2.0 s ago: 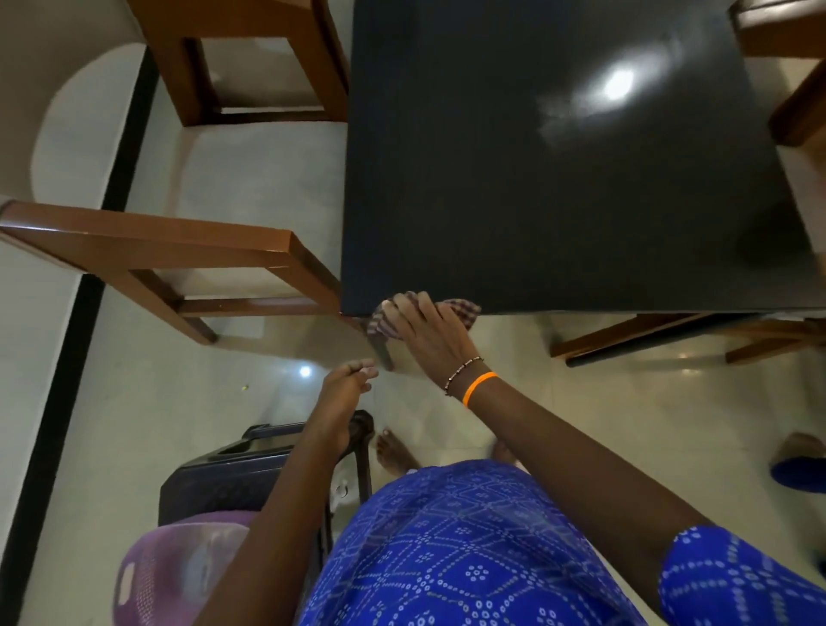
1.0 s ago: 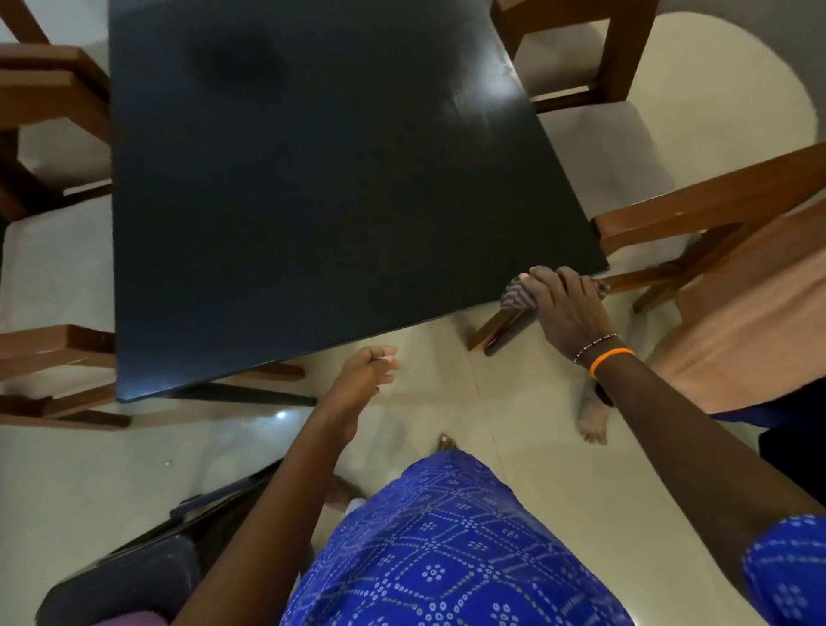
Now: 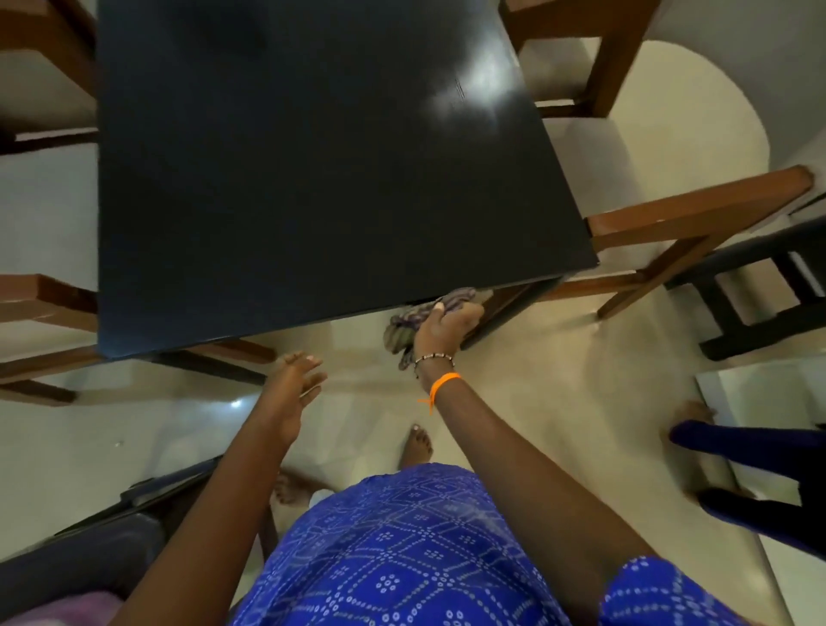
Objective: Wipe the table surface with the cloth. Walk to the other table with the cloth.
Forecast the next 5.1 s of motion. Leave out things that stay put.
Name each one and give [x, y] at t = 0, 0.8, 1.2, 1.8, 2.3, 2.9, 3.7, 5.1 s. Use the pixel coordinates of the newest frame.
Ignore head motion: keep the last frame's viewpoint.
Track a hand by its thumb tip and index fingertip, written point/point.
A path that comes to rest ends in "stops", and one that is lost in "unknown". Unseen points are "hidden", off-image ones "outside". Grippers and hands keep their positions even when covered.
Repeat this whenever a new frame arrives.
checkered cloth: [426, 320] [13, 405] outside outside outside outside outside outside
left hand: [313, 358]/[313, 348] outside/[2, 422] outside outside outside outside outside outside
right hand: [444, 305]/[461, 302] [18, 391]/[31, 368] outside outside outside outside outside outside

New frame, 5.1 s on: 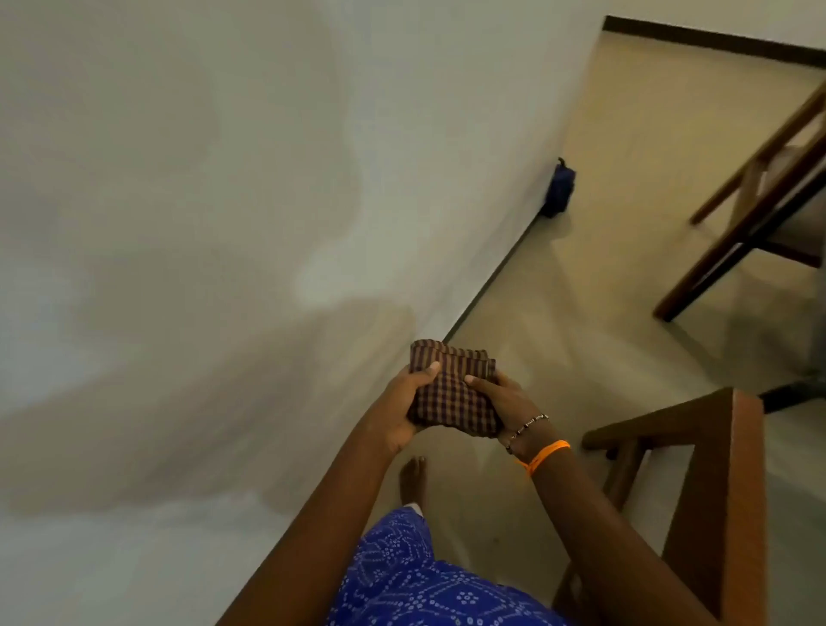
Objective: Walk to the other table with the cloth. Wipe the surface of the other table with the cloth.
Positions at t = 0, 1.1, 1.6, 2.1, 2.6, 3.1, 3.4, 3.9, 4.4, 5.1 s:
checkered cloth: [453, 388] [793, 159] outside outside outside outside outside outside outside outside
left hand: [439, 367]/[441, 365] [818, 145]/[823, 159] outside outside outside outside outside outside outside outside
right hand: [464, 379]/[460, 370] [817, 160]/[792, 150] outside outside outside outside outside outside outside outside

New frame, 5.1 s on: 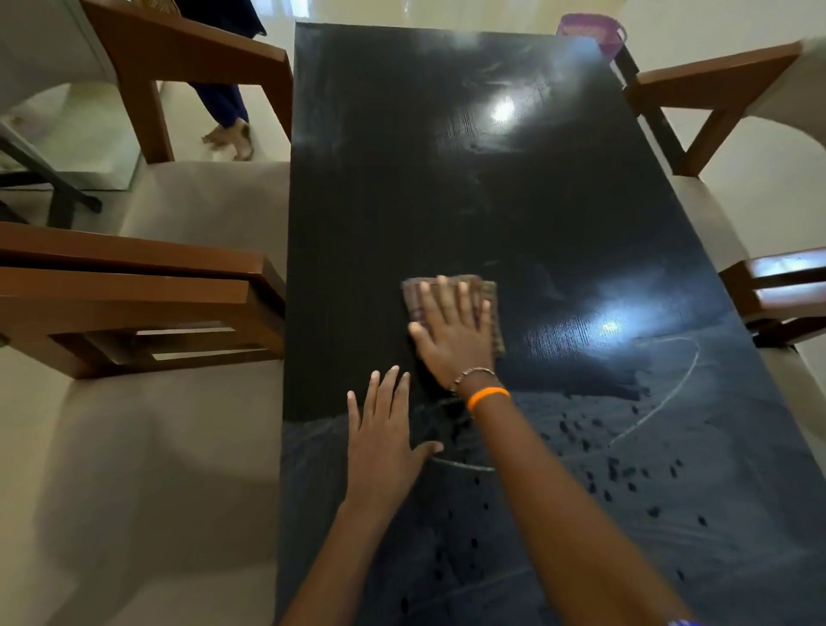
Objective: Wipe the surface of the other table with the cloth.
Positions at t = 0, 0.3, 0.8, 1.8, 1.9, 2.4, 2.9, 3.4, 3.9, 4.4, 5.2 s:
checkered cloth: [452, 312] [468, 286] [739, 294] [741, 368] [704, 371] [418, 381] [308, 358] [357, 464] [528, 436] [342, 536] [495, 504]
left hand: [444, 429]/[402, 361] [486, 430]/[444, 363] [635, 426]/[597, 351] [612, 430]/[574, 369] [590, 434]/[555, 378] [355, 488]/[315, 440] [274, 545]/[252, 499] [273, 573]/[252, 519] [282, 589]/[268, 536] outside/[257, 580] [439, 607]/[420, 538]
right hand: [413, 323]/[425, 282] [444, 308]/[439, 266] [716, 302]/[734, 269] [703, 367]/[717, 331] [671, 372]/[678, 333] [382, 407]/[385, 352] [280, 393]/[266, 347] [346, 518]/[324, 457] [484, 450]/[501, 391] [321, 599]/[301, 530] [465, 552]/[457, 475]

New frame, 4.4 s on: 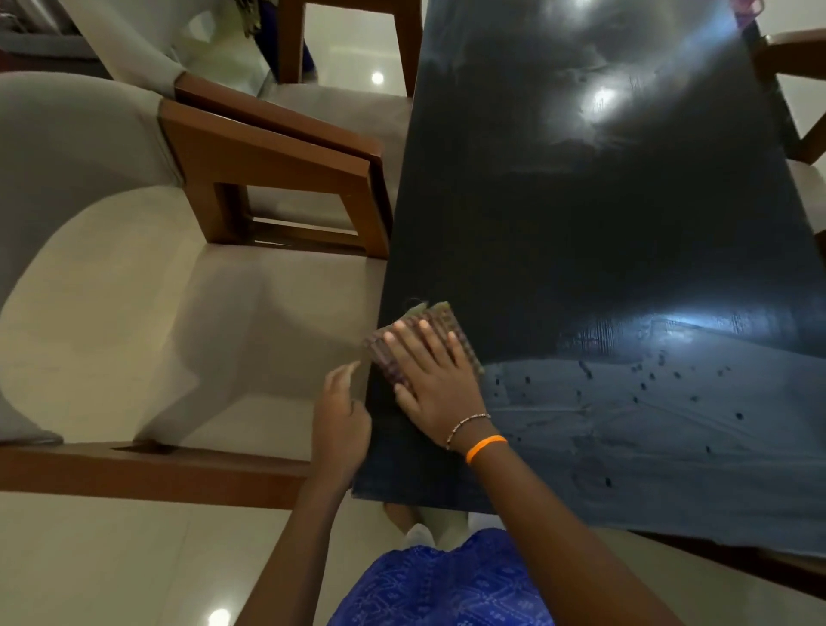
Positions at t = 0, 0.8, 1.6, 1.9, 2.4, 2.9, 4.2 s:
checkered cloth: [423, 345] [551, 352] outside [692, 377] outside [655, 374] [495, 400]
left hand: [356, 397]/[357, 358] [494, 404]/[490, 346] [676, 427]/[659, 361] [624, 425]/[629, 363] [704, 431]/[679, 380] [541, 436]/[517, 386] [330, 466]/[353, 451]
right hand: [401, 385]/[393, 333] [520, 377]/[521, 328] [806, 347]/outside [663, 411]/[660, 358] outside [612, 387]/[625, 342] [456, 421]/[476, 367]

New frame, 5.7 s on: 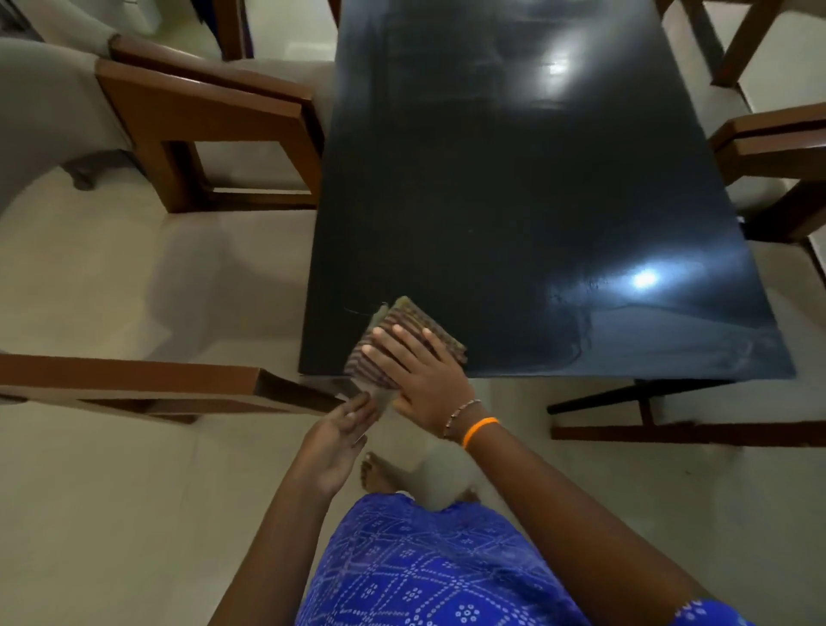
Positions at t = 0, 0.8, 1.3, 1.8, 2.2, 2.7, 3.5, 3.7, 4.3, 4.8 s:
checkered cloth: [403, 346] [703, 358] [565, 312] [755, 322] [703, 277] [752, 285] [656, 368] [573, 369] [314, 388] [296, 406]
left hand: [359, 412]/[372, 392] [504, 394]/[490, 374] [499, 407]/[476, 374] [604, 386]/[608, 365] [625, 369]/[621, 356] [623, 365]/[613, 355] [520, 374]/[512, 363] [401, 377]/[397, 365] [241, 397]/[245, 385] [254, 397]/[262, 388]
right hand: [394, 393]/[373, 347] [662, 362]/[681, 325] [542, 342]/[527, 306] [716, 315]/[746, 286] [668, 285]/[679, 250] [721, 285]/[743, 250] [612, 369]/[672, 373] [537, 379]/[595, 375] [282, 413]/[325, 365] [321, 395]/[291, 387]

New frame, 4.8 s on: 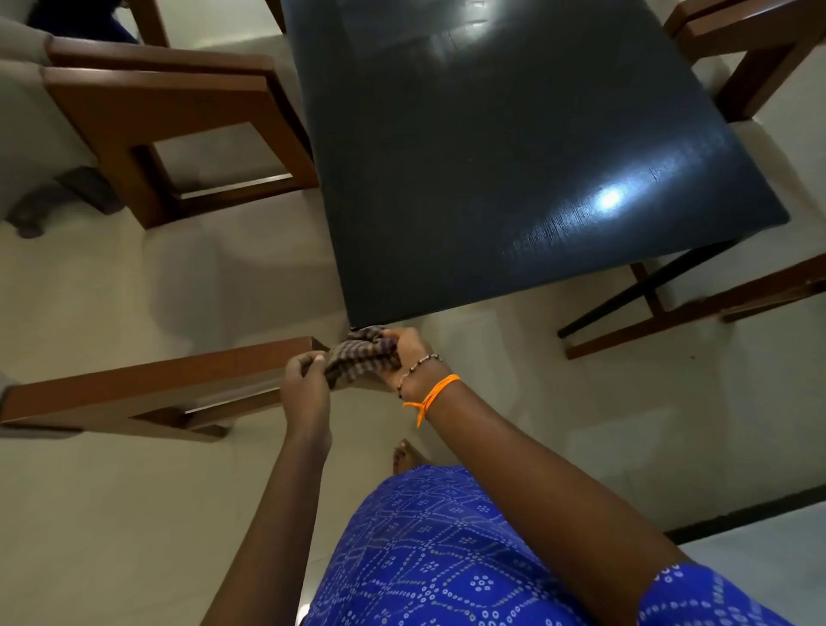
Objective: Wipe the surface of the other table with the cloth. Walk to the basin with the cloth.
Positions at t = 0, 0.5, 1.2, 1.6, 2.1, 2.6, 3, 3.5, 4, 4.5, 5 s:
checkered cloth: [361, 358] [514, 294] [720, 240] [701, 227] [677, 210] [776, 180] outside outside outside outside outside
left hand: [320, 358]/[324, 349] [461, 332]/[478, 329] [670, 260]/[685, 263] [661, 229]/[675, 225] [649, 213]/[667, 206] [721, 215]/[734, 222] outside outside outside outside outside
right hand: [380, 343]/[352, 339] [553, 288]/[510, 291] [749, 230]/[724, 223] unknown

